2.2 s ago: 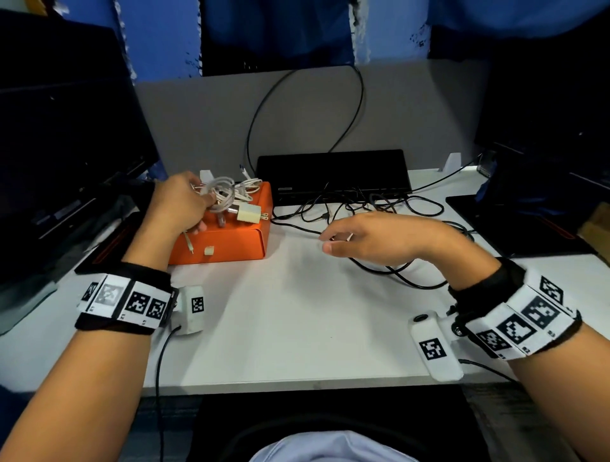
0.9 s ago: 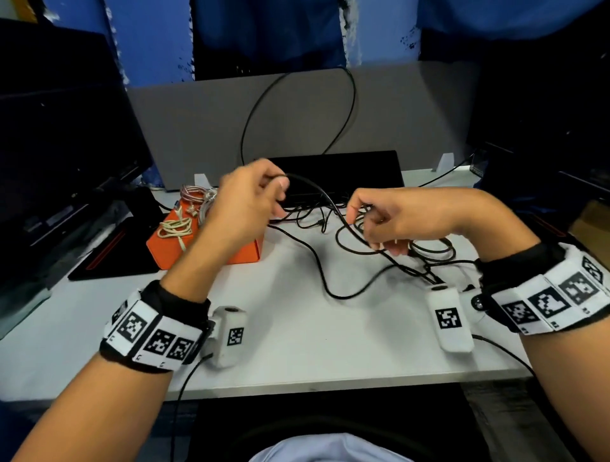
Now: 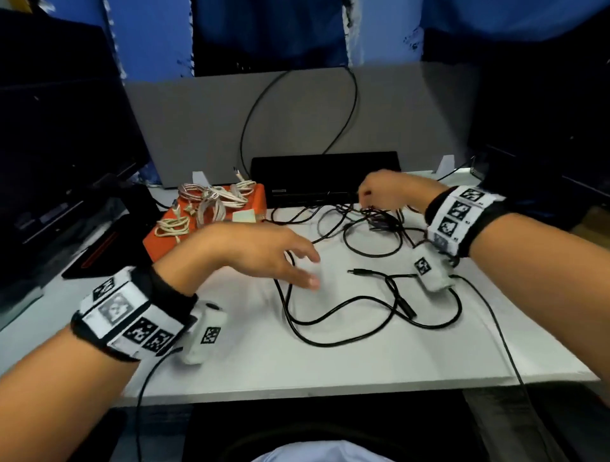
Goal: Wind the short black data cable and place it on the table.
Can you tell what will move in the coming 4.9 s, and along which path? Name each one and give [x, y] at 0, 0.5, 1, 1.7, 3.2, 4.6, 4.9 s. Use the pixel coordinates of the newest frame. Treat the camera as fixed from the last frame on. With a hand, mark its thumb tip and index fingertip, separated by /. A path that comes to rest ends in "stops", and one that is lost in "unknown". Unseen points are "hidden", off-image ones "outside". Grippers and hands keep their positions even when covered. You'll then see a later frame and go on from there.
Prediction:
short black data cable: [374, 227] [418, 171] [447, 160] [417, 191] [370, 112] [322, 156] [311, 161]
left hand: [319, 283]/[323, 263] [322, 265]/[328, 268] [339, 239]/[306, 242] [395, 126]/[390, 162] [330, 202]/[334, 219] [297, 156]/[329, 179] [245, 104]/[288, 99]
right hand: [362, 206]/[367, 212] [415, 111]/[403, 116] [502, 25]/[484, 44] [391, 118]/[406, 113] [380, 96]/[379, 129] [326, 153]/[309, 168] [313, 174]/[284, 163]

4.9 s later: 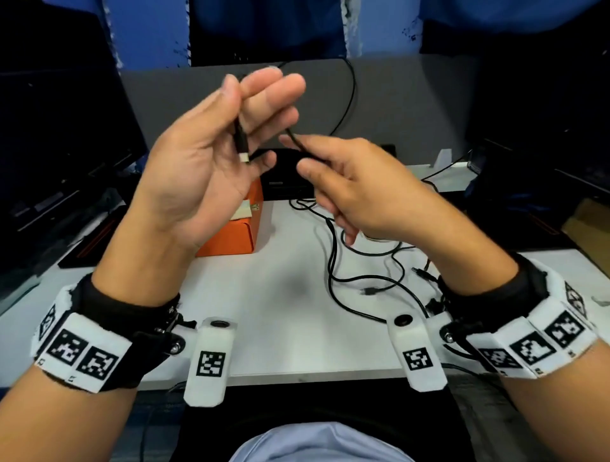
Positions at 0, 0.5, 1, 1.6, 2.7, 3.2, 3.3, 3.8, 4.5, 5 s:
short black data cable: [300, 148] [316, 147] [304, 171] [302, 163] [302, 155] [298, 150] [302, 134] [278, 108] [297, 145] [296, 146]
left hand: [234, 89]/[276, 84] [293, 156]/[321, 156] [299, 162]/[334, 177] [297, 155]/[323, 179] [294, 145]/[315, 179] [288, 142]/[311, 176] [290, 126]/[307, 157] [244, 104]/[260, 101] [285, 136]/[321, 161] [296, 141]/[335, 158]
right hand: [303, 161]/[275, 150] [335, 119]/[344, 137] [318, 139]/[336, 173] [315, 132]/[330, 168] [311, 135]/[306, 149] [309, 127]/[321, 170] [312, 108]/[318, 152] [312, 125]/[303, 151] [330, 106]/[327, 135] [316, 123]/[324, 164]

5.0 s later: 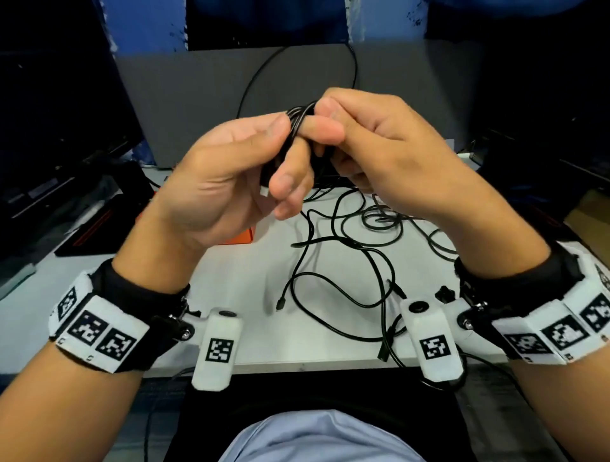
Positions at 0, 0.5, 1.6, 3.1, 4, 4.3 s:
short black data cable: [297, 129] [265, 98] [288, 140] [300, 150] [303, 136] [305, 128]
left hand: [298, 123]/[337, 141] [239, 72]/[295, 55] [282, 137]/[293, 178] [301, 123]/[317, 169] [299, 104]/[319, 129] [294, 98]/[320, 118]
right hand: [319, 104]/[326, 148] [301, 129]/[295, 160] [290, 142]/[326, 156] [314, 129]/[323, 149] [319, 87]/[313, 137] [318, 81]/[321, 125]

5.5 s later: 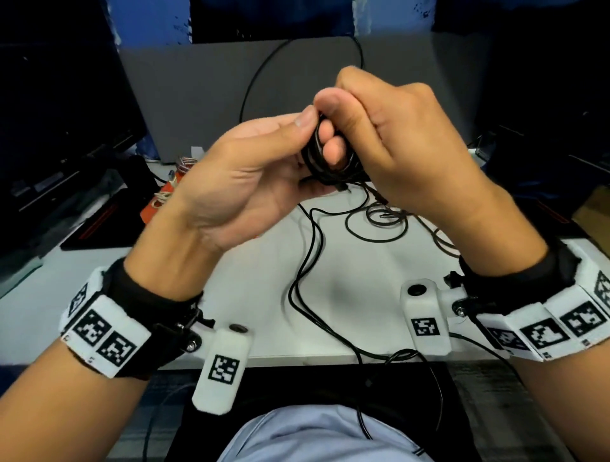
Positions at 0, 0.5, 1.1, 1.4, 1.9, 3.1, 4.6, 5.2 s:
short black data cable: [329, 152] [330, 149] [332, 142] [307, 95] [296, 106] [307, 126] [318, 140] [322, 140]
left hand: [315, 126]/[330, 150] [314, 125]/[332, 139] [314, 116]/[338, 140] [273, 81]/[309, 74] [294, 107]/[309, 123] [294, 100]/[294, 146] [309, 107]/[307, 144] [299, 162]/[292, 170]
right hand: [326, 84]/[344, 121] [328, 95]/[335, 139] [328, 81]/[340, 132] [337, 91]/[327, 113] [301, 196]/[296, 198] [324, 92]/[311, 101] [320, 97]/[327, 141] [325, 106]/[344, 146]

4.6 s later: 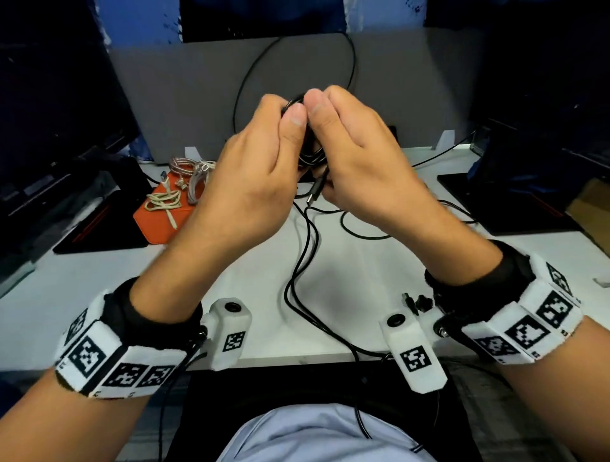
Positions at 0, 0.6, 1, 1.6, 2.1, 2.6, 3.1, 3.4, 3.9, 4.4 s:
short black data cable: [308, 138] [313, 137] [306, 135] [297, 144] [294, 150] [308, 124] [293, 123] [300, 120] [301, 109] [291, 102]
left hand: [298, 104]/[298, 142] [290, 161]/[283, 169] [288, 117]/[285, 120] [301, 137]/[276, 134] [297, 144]/[312, 124] [295, 78]/[305, 99] [275, 92]/[272, 126] [277, 87]/[282, 128] [277, 80]/[284, 120] [276, 82]/[270, 112]
right hand: [309, 94]/[317, 138] [315, 103]/[336, 143] [304, 116]/[326, 148] [301, 117]/[310, 148] [290, 119]/[298, 145] [305, 79]/[322, 122] [315, 127]/[291, 130] [324, 124]/[329, 132] [320, 82]/[308, 100] [290, 139]/[282, 143]

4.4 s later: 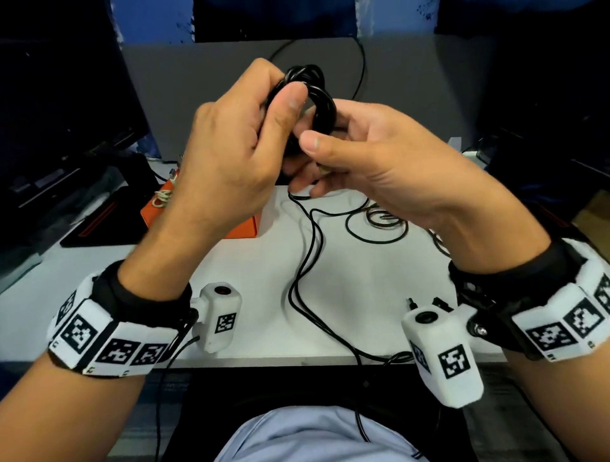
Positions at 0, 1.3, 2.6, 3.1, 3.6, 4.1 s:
short black data cable: [305, 105] [289, 115] [256, 120] [248, 146] [290, 127] [287, 198]
left hand: [291, 85]/[283, 113] [303, 93]/[293, 78] [283, 88]/[283, 78] [224, 48]/[264, 118] [279, 117]/[280, 118] [278, 157]/[263, 179]
right hand: [302, 141]/[294, 145] [321, 117]/[301, 141] [283, 144]/[279, 161] [267, 171]/[272, 188] [318, 137]/[316, 150] [300, 189]/[304, 201]

